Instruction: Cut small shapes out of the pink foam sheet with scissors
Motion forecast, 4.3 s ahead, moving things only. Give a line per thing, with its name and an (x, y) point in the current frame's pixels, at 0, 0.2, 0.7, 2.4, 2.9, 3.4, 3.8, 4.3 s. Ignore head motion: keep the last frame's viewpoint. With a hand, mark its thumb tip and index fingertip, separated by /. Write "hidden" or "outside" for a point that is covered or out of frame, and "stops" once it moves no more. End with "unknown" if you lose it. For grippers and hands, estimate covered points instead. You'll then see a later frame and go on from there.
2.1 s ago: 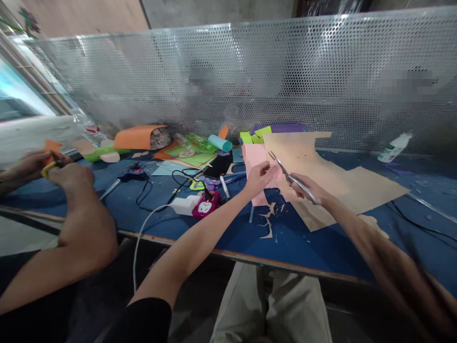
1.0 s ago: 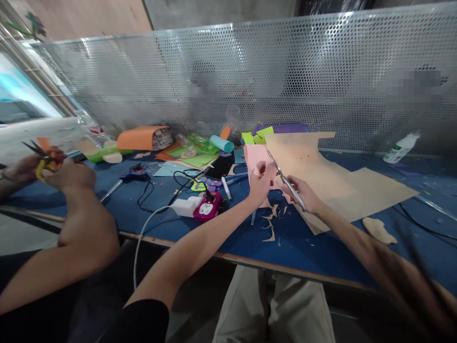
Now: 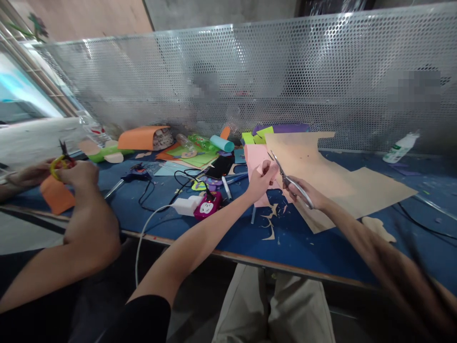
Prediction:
silver metal scissors: (286, 178) (286, 178) (288, 178) hidden (303, 168) (316, 165) (308, 167) (310, 166)
small pink foam piece: (273, 171) (274, 171) (275, 172) (283, 176) stops
left hand: (281, 164)/(269, 175) (283, 166)/(270, 176) (283, 167)/(270, 176) (284, 178)/(279, 183) stops

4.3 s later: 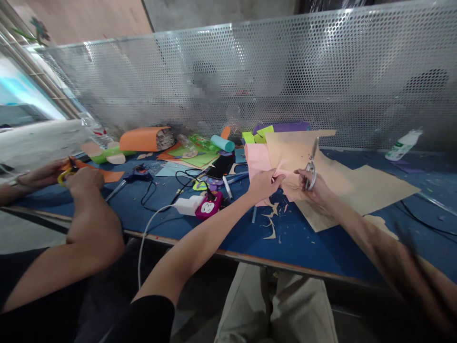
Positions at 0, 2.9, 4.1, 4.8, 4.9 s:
silver metal scissors: (311, 165) (313, 162) (304, 173) (298, 173) (294, 182)
small pink foam piece: (281, 172) hidden (268, 165) stops
right hand: (298, 170)/(297, 173) (313, 163)/(289, 173) (298, 182)/(287, 182) (296, 182)/(289, 185) (292, 192)/(286, 188)

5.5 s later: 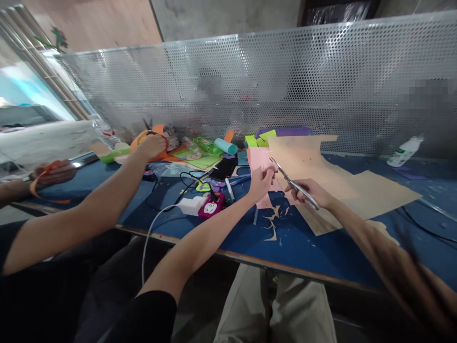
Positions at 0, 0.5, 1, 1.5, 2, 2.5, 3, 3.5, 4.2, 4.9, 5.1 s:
right hand: (293, 196)/(287, 193) (304, 193)/(293, 196) unknown

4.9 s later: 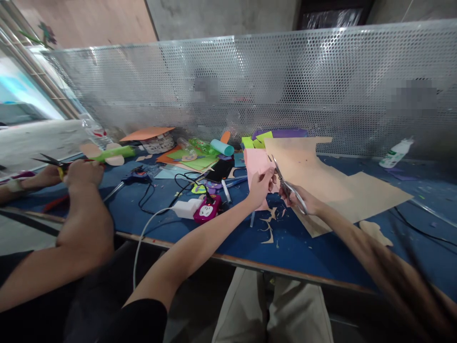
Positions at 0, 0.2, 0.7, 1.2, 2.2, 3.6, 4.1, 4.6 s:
right hand: (290, 196)/(280, 195) (289, 195)/(282, 196) (291, 195)/(285, 197) (298, 193)/(288, 196) (286, 192)/(291, 196) (292, 194)/(287, 196) (287, 192)/(288, 196) (291, 193)/(283, 196)

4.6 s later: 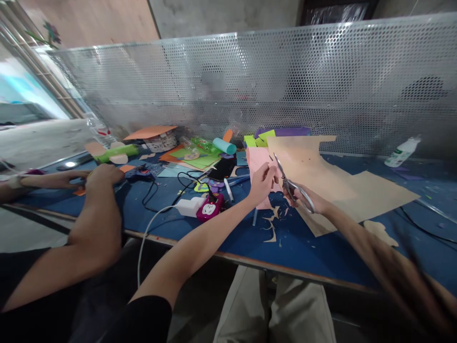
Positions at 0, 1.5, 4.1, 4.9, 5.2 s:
silver metal scissors: (286, 180) (286, 181) (292, 182) (322, 162) (309, 169)
small pink foam piece: (276, 166) (280, 169) (278, 174) (285, 176) (286, 179)
left hand: (276, 164)/(273, 177) (280, 165)/(275, 179) (282, 165)/(276, 176) (290, 175)/(285, 183) (290, 178)/(285, 186)
right hand: (295, 192)/(286, 195) (295, 193)/(286, 195) (289, 190)/(290, 191) (297, 175)/(308, 172) (294, 178)/(303, 174)

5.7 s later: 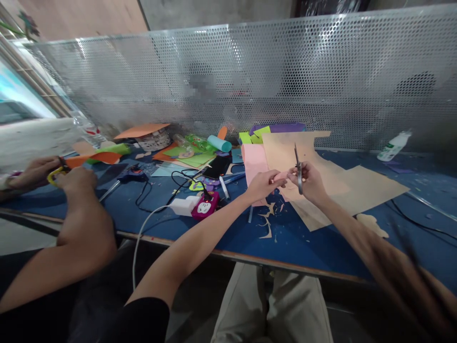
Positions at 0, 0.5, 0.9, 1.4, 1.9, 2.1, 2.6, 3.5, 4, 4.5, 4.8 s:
silver metal scissors: (298, 168) (295, 173) (295, 170) (295, 166) (295, 164) (295, 164) (299, 162) (291, 167) (291, 170) (303, 160) (303, 160)
left hand: (287, 181)/(283, 183) (283, 171)/(282, 179) (278, 172)/(280, 175) (282, 173)/(285, 174) (282, 175)/(286, 173) (284, 175)/(288, 174) (287, 175)/(290, 172) (279, 167)/(282, 186) (276, 167)/(283, 188) (285, 176)/(281, 181) (287, 178)/(282, 184)
right hand: (289, 175)/(296, 172) (287, 178)/(294, 176) (289, 177)/(296, 175) (289, 175)/(296, 173) (289, 174)/(296, 173) (289, 174)/(295, 173) (288, 172)/(298, 171) (284, 178)/(292, 175) (281, 180)/(288, 176) (288, 174)/(296, 172) (288, 173)/(296, 172)

